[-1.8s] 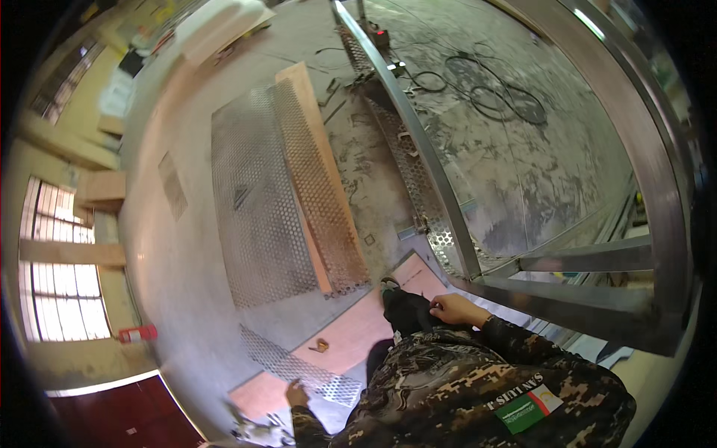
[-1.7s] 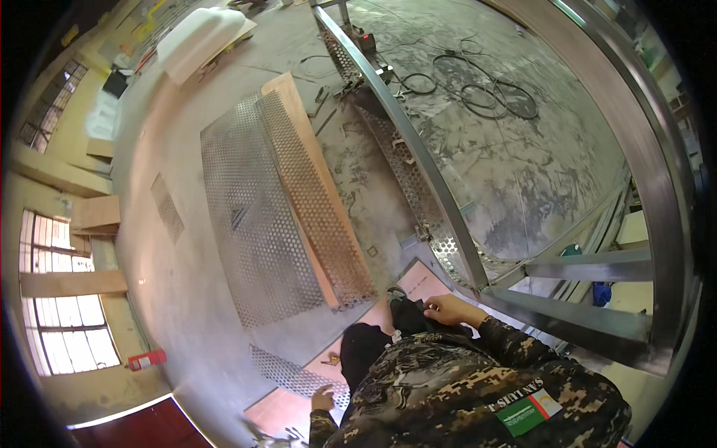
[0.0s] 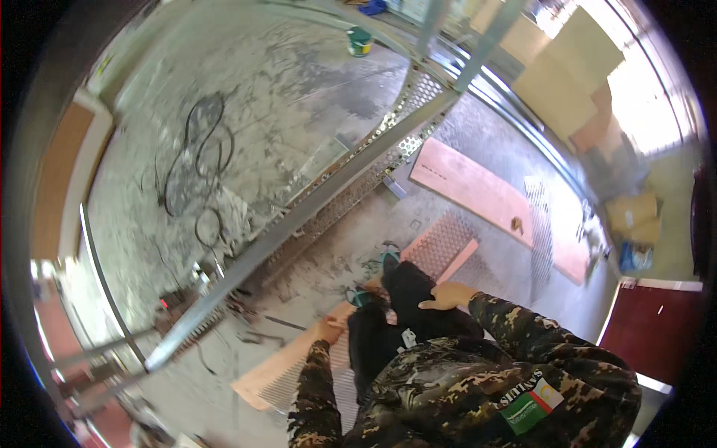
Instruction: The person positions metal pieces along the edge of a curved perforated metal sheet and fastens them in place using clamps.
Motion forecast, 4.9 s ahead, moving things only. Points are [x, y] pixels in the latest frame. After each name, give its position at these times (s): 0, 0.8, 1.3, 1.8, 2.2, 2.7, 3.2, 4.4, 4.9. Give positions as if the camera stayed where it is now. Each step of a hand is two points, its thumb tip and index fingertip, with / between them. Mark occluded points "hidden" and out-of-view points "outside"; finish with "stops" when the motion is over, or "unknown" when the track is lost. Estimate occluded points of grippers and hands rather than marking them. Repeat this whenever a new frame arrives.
silver locking C-clamp pliers: [364, 201] [364, 201] [364, 201] [359, 207] [340, 217] [367, 240] [375, 238] [379, 213] [375, 204]
left hand: [342, 325]/[333, 319] [315, 258]/[312, 257] [291, 231]/[273, 226] [289, 223]/[272, 210] [296, 212]/[293, 207] [354, 238]/[365, 234] [364, 232]/[367, 233] [353, 199]/[354, 189] [355, 201]/[355, 190]
right hand: [421, 303]/[440, 299] [362, 288]/[361, 287] [375, 255]/[377, 248] [379, 269]/[380, 253] [374, 280]/[375, 270] [382, 251]/[380, 223] [375, 269]/[370, 257] [374, 232]/[368, 215] [374, 216]/[365, 205]

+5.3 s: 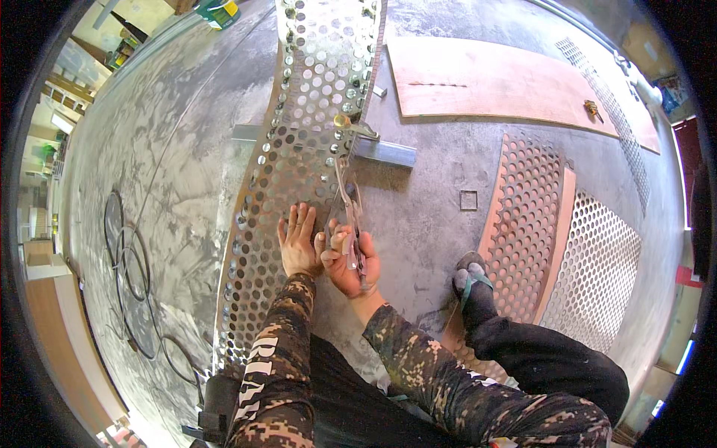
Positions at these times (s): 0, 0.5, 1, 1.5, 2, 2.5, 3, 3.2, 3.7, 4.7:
silver locking C-clamp pliers: [353, 218] [362, 210] [340, 218] [353, 199] [344, 211] [339, 212] [344, 214] [342, 216] [347, 194] [364, 203]
right hand: [368, 233]/[337, 219] [377, 215]/[369, 230] [313, 225]/[333, 230] [362, 205]/[370, 204] [355, 237]/[366, 220] [353, 222]/[363, 192] [352, 229]/[363, 204] [348, 234]/[365, 201] [358, 201]/[364, 191] [351, 180]/[358, 200]

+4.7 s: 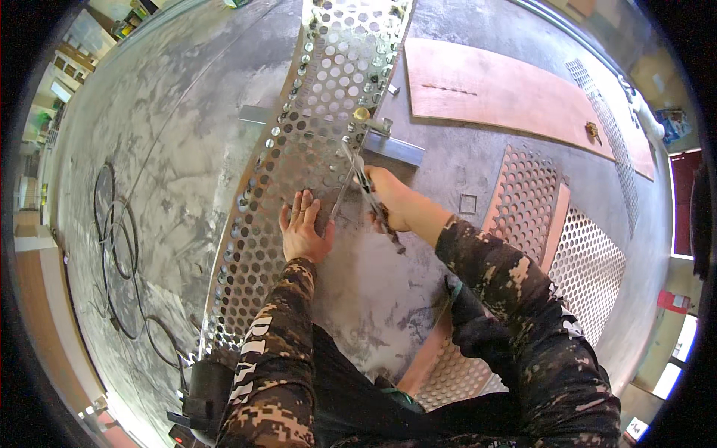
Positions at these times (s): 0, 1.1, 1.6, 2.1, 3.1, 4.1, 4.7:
silver locking C-clamp pliers: [370, 196] [357, 213] [367, 209] stops
right hand: [359, 172]/[364, 193] [349, 217]/[352, 220] [363, 211]/[362, 211] [371, 196]/[372, 206] [377, 205]/[377, 215] [374, 235]/[377, 236] [377, 240]/[377, 233]

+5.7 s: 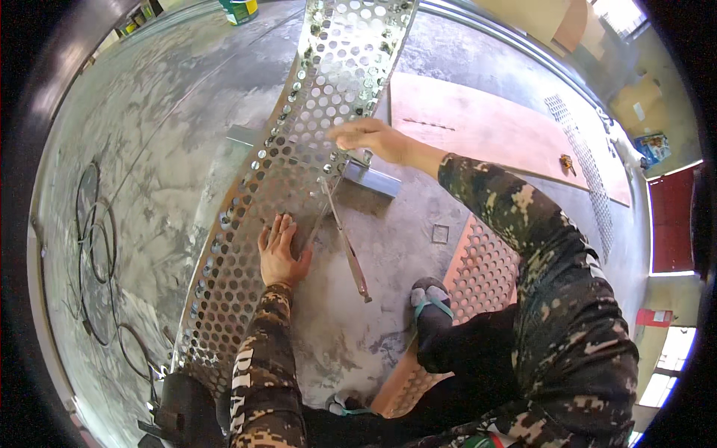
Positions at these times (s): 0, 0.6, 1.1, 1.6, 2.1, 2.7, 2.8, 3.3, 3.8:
right hand: [342, 129]/[332, 134] [315, 142]/[339, 163] [314, 171]/[337, 168] [310, 174]/[343, 169] [350, 137]/[336, 155] [330, 113]/[339, 151] [315, 117]/[329, 159] [320, 120]/[325, 159] [364, 188]/[357, 157]

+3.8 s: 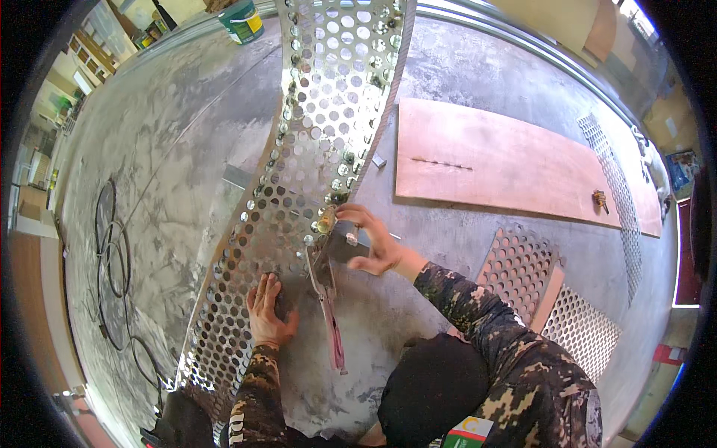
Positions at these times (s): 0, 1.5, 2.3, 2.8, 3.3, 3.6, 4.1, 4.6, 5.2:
F-clamp with yellowish handle: [338, 227] [339, 203] [345, 280] [247, 350] [329, 334] [345, 324] [326, 306] [330, 290] [310, 287]
left hand: [291, 309]/[278, 283] [340, 195]/[320, 202] [326, 273]/[324, 255] [259, 354]/[281, 335] [323, 314]/[327, 307] [330, 310]/[338, 307] [322, 289]/[323, 290] [335, 274]/[339, 277] [316, 271]/[324, 267]
right hand: [347, 257]/[343, 218] [342, 203]/[347, 203] [370, 259]/[370, 280] [211, 341]/[231, 347] [296, 377]/[313, 355] [310, 336]/[339, 319] [305, 318]/[300, 302] [310, 304]/[300, 297] [291, 296]/[281, 288]

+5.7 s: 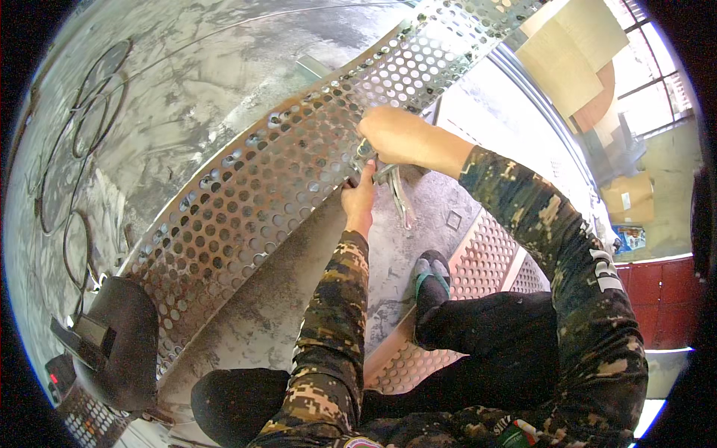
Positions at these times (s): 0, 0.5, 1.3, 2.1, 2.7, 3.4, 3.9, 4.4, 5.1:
F-clamp with yellowish handle: [374, 160] [368, 174] [351, 182] [364, 176] [362, 181] [364, 178] [363, 166] [382, 161] [335, 201]
black welding helmet: [113, 342] [113, 342] [113, 342] [113, 342] [113, 342] [113, 342] [113, 342] [113, 342] [124, 432]
left hand: [369, 166]/[353, 178] [362, 167]/[360, 185] [356, 173]/[352, 177] [370, 168]/[370, 175] [367, 173]/[366, 178] [371, 172]/[372, 184] [361, 163]/[363, 185] [127, 313]/[93, 306] outside
right hand: [383, 144]/[377, 140] [369, 158]/[372, 149] [356, 163]/[359, 154] [365, 171]/[367, 170] [363, 173]/[364, 168] [375, 173]/[376, 171] [360, 160]/[357, 149] [353, 151]/[356, 146] [293, 216]/[291, 205]

